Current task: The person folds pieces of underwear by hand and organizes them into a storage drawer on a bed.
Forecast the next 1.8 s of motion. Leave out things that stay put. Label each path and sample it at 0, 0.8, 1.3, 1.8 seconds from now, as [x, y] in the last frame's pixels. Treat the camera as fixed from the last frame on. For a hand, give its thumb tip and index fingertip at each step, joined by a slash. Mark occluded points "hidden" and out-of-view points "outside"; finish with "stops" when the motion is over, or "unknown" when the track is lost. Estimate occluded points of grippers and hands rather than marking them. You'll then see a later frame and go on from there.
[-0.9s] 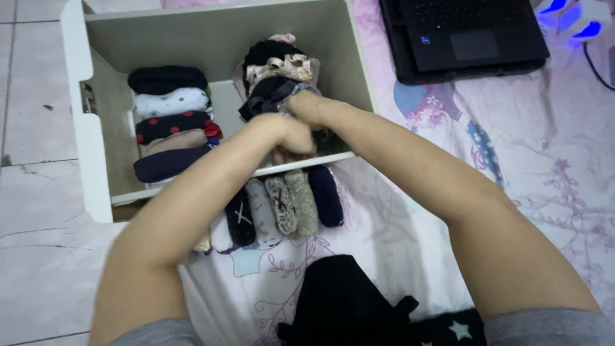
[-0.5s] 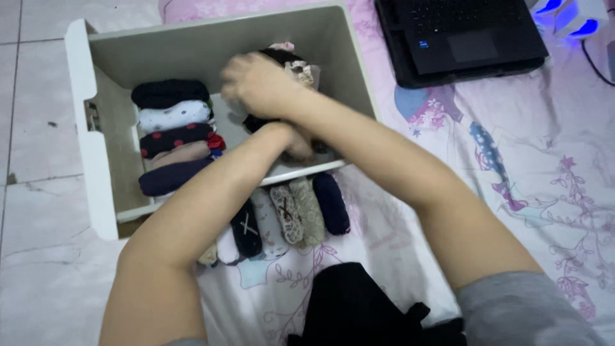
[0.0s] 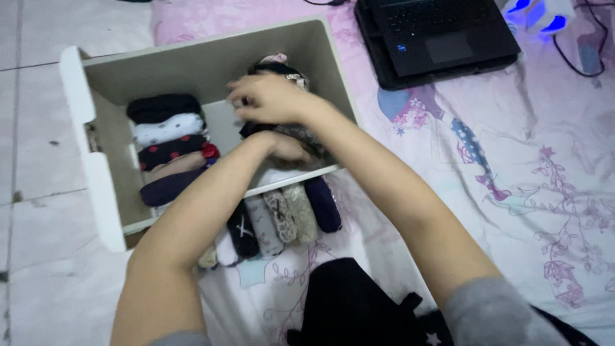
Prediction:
dark navy-gray bra: [279, 128] [312, 83] stops
left hand: [312, 161]/[308, 170] [236, 301]/[247, 289] outside outside
right hand: [239, 116]/[231, 102] [251, 335]/[244, 323] outside outside

